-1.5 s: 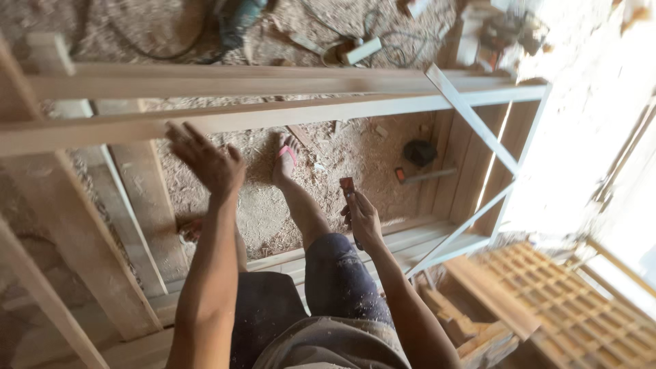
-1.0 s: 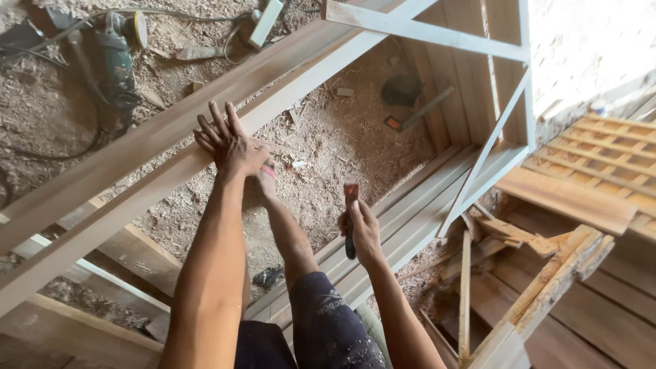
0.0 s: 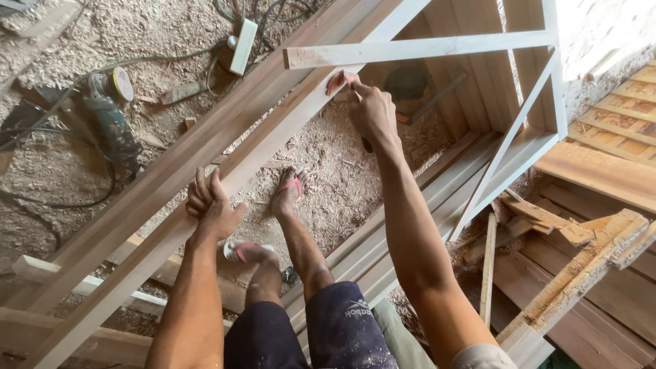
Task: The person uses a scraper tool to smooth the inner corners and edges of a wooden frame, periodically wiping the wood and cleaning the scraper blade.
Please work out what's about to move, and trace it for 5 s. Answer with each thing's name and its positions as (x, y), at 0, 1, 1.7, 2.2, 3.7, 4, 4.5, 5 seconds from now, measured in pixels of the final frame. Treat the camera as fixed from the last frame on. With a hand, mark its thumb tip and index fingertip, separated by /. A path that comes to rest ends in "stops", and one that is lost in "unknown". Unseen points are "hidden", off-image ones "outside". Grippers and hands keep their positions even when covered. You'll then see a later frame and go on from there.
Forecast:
putty scraper with black and blue handle: (360, 111) (327, 139) (304, 153) (342, 118) (363, 88) (356, 99) (401, 118) (424, 79)
left hand: (248, 207)/(212, 170) (247, 212)/(211, 174) (248, 210)/(210, 172) (246, 209)/(206, 171) (248, 214)/(212, 176) (250, 213)/(214, 174) (253, 217)/(217, 182) (302, 172)/(245, 154)
right hand: (355, 90)/(351, 89) (325, 139)/(325, 124) (305, 125)/(294, 131) (336, 107)/(329, 105) (360, 89)/(347, 83) (350, 92)/(344, 91) (395, 112)/(389, 97) (400, 78)/(399, 66)

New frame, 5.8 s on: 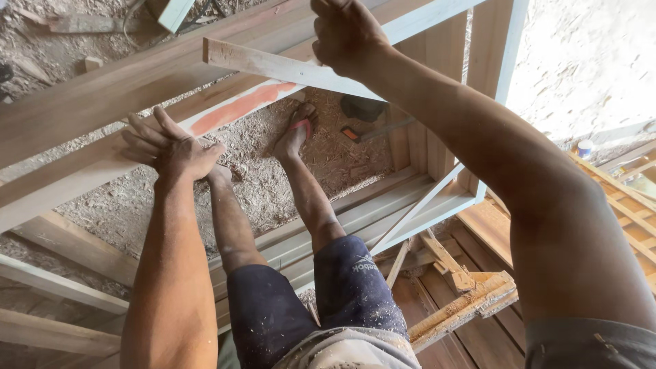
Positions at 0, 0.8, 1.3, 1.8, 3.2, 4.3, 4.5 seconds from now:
putty scraper with black and blue handle: (333, 26) (347, 24) (365, 21) outside (394, 25) (438, 23) (421, 23)
left hand: (224, 147)/(152, 108) (223, 145)/(148, 109) (224, 147)/(151, 112) (225, 145)/(154, 111) (232, 151)/(166, 126) stops
right hand: (324, 60)/(332, 53) (326, 32)/(338, 30) (343, 29)/(354, 21) (385, 9)/outside (388, 20)/(384, 5) (430, 14)/(426, 12) outside/(414, 5)

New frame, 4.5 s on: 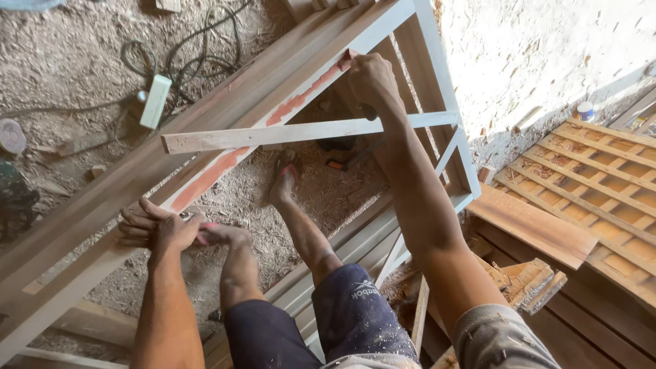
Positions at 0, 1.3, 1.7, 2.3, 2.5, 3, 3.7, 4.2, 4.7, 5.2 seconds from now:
putty scraper with black and blue handle: (359, 82) (289, 128) (337, 99) (363, 81) (363, 79) (369, 71) (389, 67) (374, 62) (351, 76) (293, 122)
left hand: (203, 213)/(137, 199) (209, 213)/(144, 195) (202, 213)/(137, 197) (273, 155)/(201, 124) (271, 153)/(201, 123) (269, 159)/(197, 129) (266, 163)/(193, 135) (266, 166)/(194, 135) (268, 158)/(196, 125) (257, 155)/(192, 118)
right hand: (357, 62)/(350, 67) (281, 118)/(279, 121) (329, 97)/(324, 82) (355, 75)/(350, 64) (362, 73)/(350, 63) (364, 68)/(357, 58) (387, 45)/(384, 43) (372, 37)/(369, 55) (348, 56)/(350, 65) (296, 96)/(291, 115)

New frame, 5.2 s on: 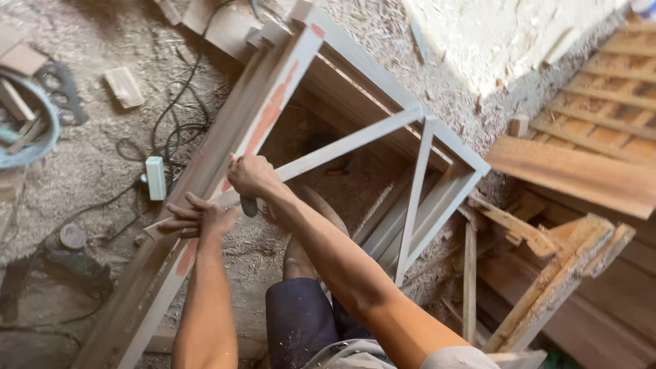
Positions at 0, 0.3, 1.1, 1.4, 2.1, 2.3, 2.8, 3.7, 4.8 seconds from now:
putty scraper with black and blue handle: (242, 184) (301, 213) (467, 222) (463, 210) (465, 208) (465, 208) (461, 214) (476, 216) (473, 183)
left hand: (244, 206)/(183, 194) (242, 199)/(173, 192) (368, 163)/(342, 140) (386, 141)/(351, 125) (388, 141)/(352, 124) (387, 140)/(351, 124) (390, 138)/(355, 121) stops
right hand: (233, 164)/(241, 177) (302, 199)/(286, 194) (467, 221)/(472, 209) (461, 210)/(467, 202) (467, 206)/(467, 195) (472, 207)/(467, 195) (465, 206)/(460, 200) (467, 205)/(467, 210) (460, 181)/(471, 191)

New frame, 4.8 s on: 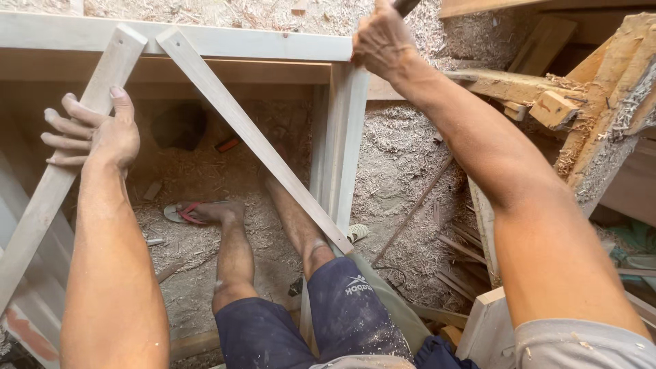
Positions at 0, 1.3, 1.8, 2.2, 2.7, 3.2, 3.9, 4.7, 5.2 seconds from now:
putty scraper with black and blue handle: (384, 26) (328, 47) (335, 47) (333, 35) (350, 57) (361, 225) (388, 246) (296, 261) (281, 255)
left hand: (117, 87)/(60, 96) (113, 90)/(62, 97) (115, 89)/(60, 97) (121, 93)/(68, 100) (118, 99)/(64, 111) (116, 108)/(62, 117) (139, 184)/(99, 154) (271, 319)/(226, 292) (274, 311)/(232, 287)
right hand: (366, 36)/(385, 45) (309, 37)/(294, 21) (313, 35)/(291, 23) (304, 36)/(289, 29) (325, 51)/(314, 40) (368, 202)/(357, 203) (387, 234)/(380, 230) (291, 276)/(303, 274) (280, 270)/(294, 261)

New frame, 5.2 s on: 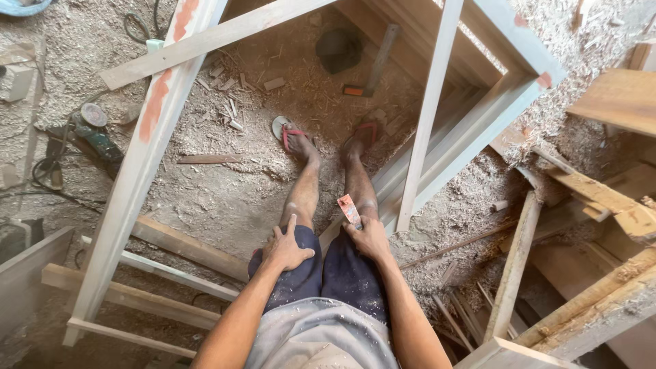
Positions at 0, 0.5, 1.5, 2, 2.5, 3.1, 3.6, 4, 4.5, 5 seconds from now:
putty scraper with black and blue handle: (352, 215) (371, 188) outside outside outside outside outside outside outside outside
left hand: (311, 255)/(289, 213) (305, 173)/(292, 162) outside outside outside outside outside outside outside outside
right hand: (345, 224)/(354, 229) (372, 189)/(367, 200) outside outside outside outside outside outside outside outside

